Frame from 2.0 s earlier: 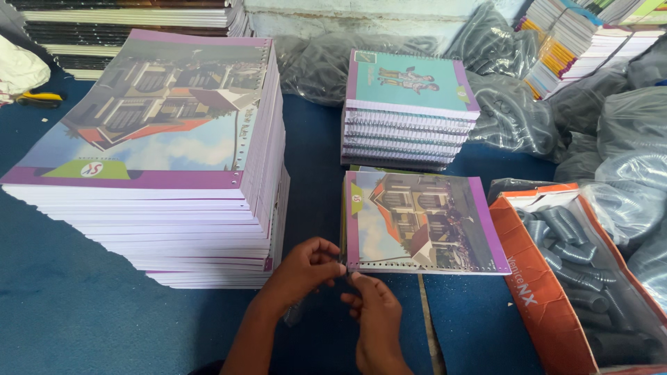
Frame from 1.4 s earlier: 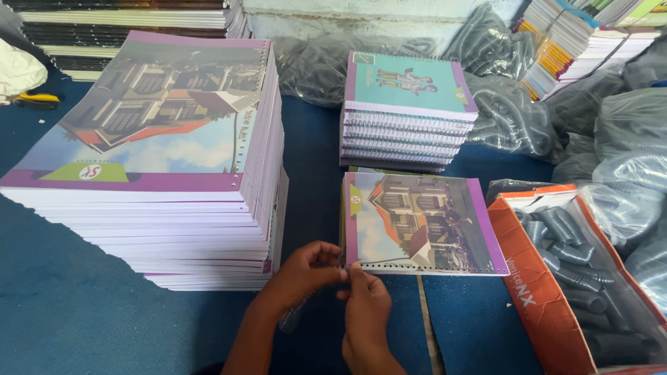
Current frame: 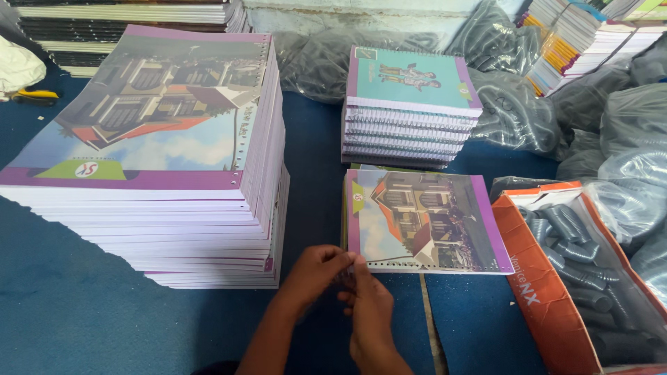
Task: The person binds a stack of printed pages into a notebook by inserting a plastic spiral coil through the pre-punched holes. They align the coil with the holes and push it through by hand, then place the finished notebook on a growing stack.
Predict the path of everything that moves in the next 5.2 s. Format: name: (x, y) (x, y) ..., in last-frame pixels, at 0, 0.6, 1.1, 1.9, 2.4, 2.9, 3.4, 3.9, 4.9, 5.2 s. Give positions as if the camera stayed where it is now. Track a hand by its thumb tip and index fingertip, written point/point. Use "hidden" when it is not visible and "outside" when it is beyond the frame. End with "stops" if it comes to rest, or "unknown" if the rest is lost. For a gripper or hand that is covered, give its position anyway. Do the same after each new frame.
clear plastic spiral coil: (327, 285) (329, 286) (325, 290) (326, 293) (311, 300) (310, 295) (310, 291) (308, 296) (326, 286) (330, 287)
left hand: (353, 252)/(356, 264) (350, 251)/(356, 263) (351, 250)/(357, 264) (352, 251)/(358, 266) (352, 270)/(339, 247) (350, 267)/(335, 249) (344, 257)/(335, 243) (343, 264)/(336, 249) (351, 252)/(350, 251) (358, 253)/(358, 256)
right hand: (361, 261)/(343, 273) (358, 270)/(351, 278) (360, 273)/(349, 277) (363, 261)/(364, 288) (373, 251)/(356, 283) (358, 271)/(358, 273) (353, 268)/(354, 267) (362, 277)/(356, 278) (367, 271)/(364, 277) (368, 271)/(357, 274)

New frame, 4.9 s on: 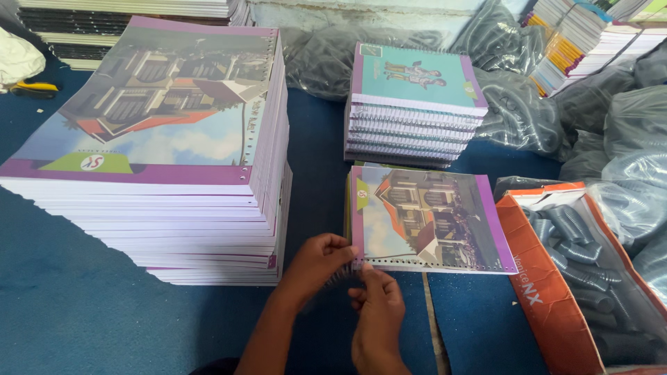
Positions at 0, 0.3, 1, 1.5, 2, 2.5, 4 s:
clear plastic spiral coil: (327, 283) (332, 285) (329, 287) (329, 286) (331, 285) (314, 287) (323, 283)
left hand: (354, 250)/(352, 250) (361, 251)/(360, 254) (355, 249)/(355, 257) (356, 247)/(355, 252) (353, 247)/(355, 256) (347, 265)/(341, 244) (349, 250)/(342, 248)
right hand: (369, 269)/(366, 276) (370, 269)/(359, 272) (369, 270)/(358, 271) (367, 267)/(355, 272) (367, 263)/(353, 272) (370, 260)/(360, 269) (363, 259)/(362, 257)

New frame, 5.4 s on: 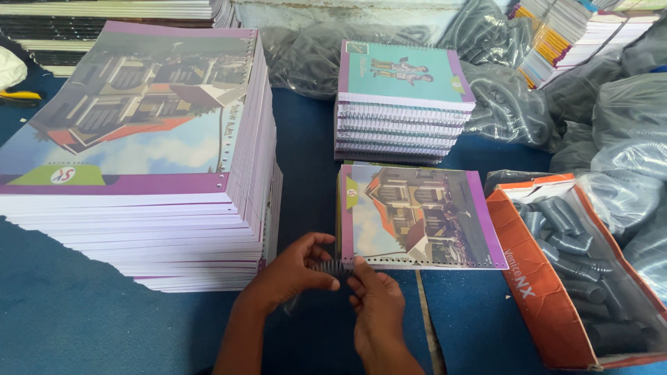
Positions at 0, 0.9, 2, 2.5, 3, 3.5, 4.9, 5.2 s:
purple notebook with house cover: (419, 217) (419, 216) (404, 217) (398, 211) (395, 206) (402, 158) (401, 174) (398, 180)
clear plastic spiral coil: (313, 273) (321, 287) (309, 271) (299, 261) (297, 259) hidden (282, 221) (280, 222)
left hand: (338, 285)/(332, 241) (350, 247)/(347, 261) (331, 211)/(341, 230) (331, 204)/(332, 213) (335, 195)/(337, 198) (327, 167)/(327, 155) (331, 186)/(329, 176) (333, 191)/(327, 179)
right hand: (360, 259)/(366, 272) (361, 252)/(350, 272) (500, 231)/(483, 244) (472, 207)/(460, 232) (458, 210)/(452, 217) (461, 194)/(458, 179) (453, 200)/(456, 185) (449, 205)/(453, 190)

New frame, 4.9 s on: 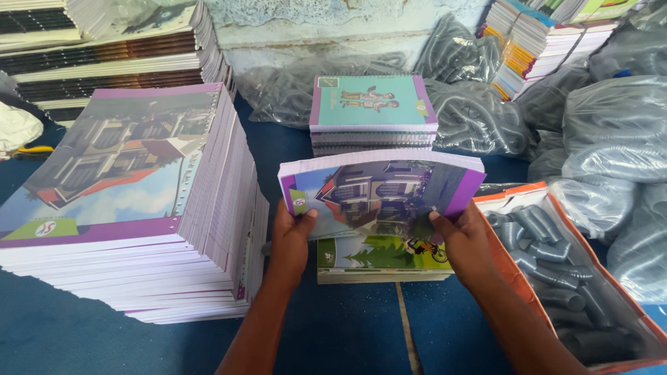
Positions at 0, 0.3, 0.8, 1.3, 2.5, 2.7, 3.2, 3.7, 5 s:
purple notebook with house cover: (379, 195) (378, 200) (389, 217) (392, 236) (393, 237) stops
clear plastic spiral coil: (268, 248) (267, 248) (298, 298) (313, 302) (307, 321) (307, 315) (322, 312) (298, 327) (302, 314)
left hand: (312, 211)/(312, 202) (316, 215)/(310, 204) (332, 220)/(334, 219) (340, 238)/(339, 241) (329, 303)/(321, 275) (327, 293)/(325, 282) (337, 276)/(344, 289) (333, 296)/(325, 274) (324, 284)/(319, 283)
right hand: (433, 216)/(435, 201) (430, 221)/(434, 206) (447, 218)/(446, 199) (446, 239)/(455, 220) (444, 249)/(441, 249) (384, 290)/(385, 296) (351, 297)/(343, 302) (351, 282)/(348, 304) (342, 291)/(345, 288)

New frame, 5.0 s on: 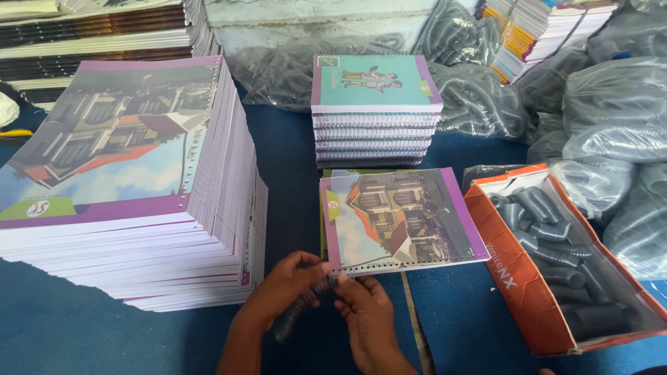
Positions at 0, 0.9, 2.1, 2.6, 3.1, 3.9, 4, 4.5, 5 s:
clear plastic spiral coil: (304, 299) (306, 288) (311, 287) (308, 295) stops
left hand: (326, 268)/(320, 268) (327, 295)/(322, 259) (336, 293)/(328, 257) (325, 267)/(325, 271) (334, 287)/(330, 269) (329, 280)/(322, 259) (328, 276)/(323, 264) (328, 270)/(325, 265) (335, 284)/(325, 260)
right hand: (345, 275)/(347, 272) (362, 268)/(354, 277) (348, 266)/(347, 271) (361, 282)/(356, 283) (365, 268)/(364, 277) (361, 262)/(350, 280) (364, 264)/(354, 269) (373, 262)/(359, 272) (365, 263)/(352, 270)

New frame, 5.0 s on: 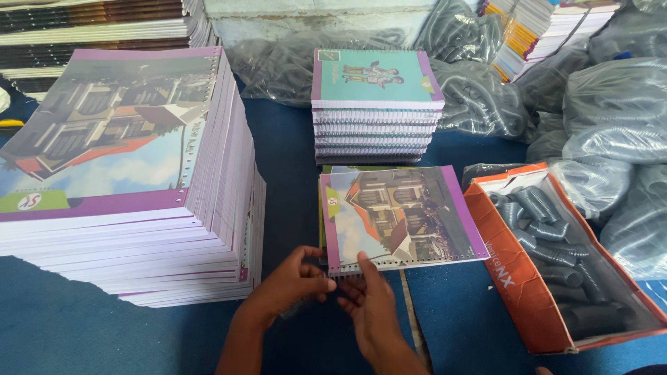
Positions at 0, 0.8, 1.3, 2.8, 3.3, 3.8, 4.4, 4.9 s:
clear plastic spiral coil: (310, 291) (311, 288) (314, 285) (313, 290) (316, 286) (316, 285) (318, 280) (322, 279)
left hand: (333, 281)/(323, 256) (326, 262)/(325, 263) (326, 265)/(322, 261) (334, 280)/(329, 278) (335, 286)/(323, 254) (336, 279)/(324, 246) (330, 268)/(319, 258) (335, 286)/(326, 253)
right hand: (363, 260)/(350, 267) (370, 271)/(364, 272) (372, 276)/(363, 278) (368, 257)/(356, 276) (356, 256)/(354, 271) (349, 257)/(352, 270) (376, 272)/(372, 276) (378, 261)/(368, 265)

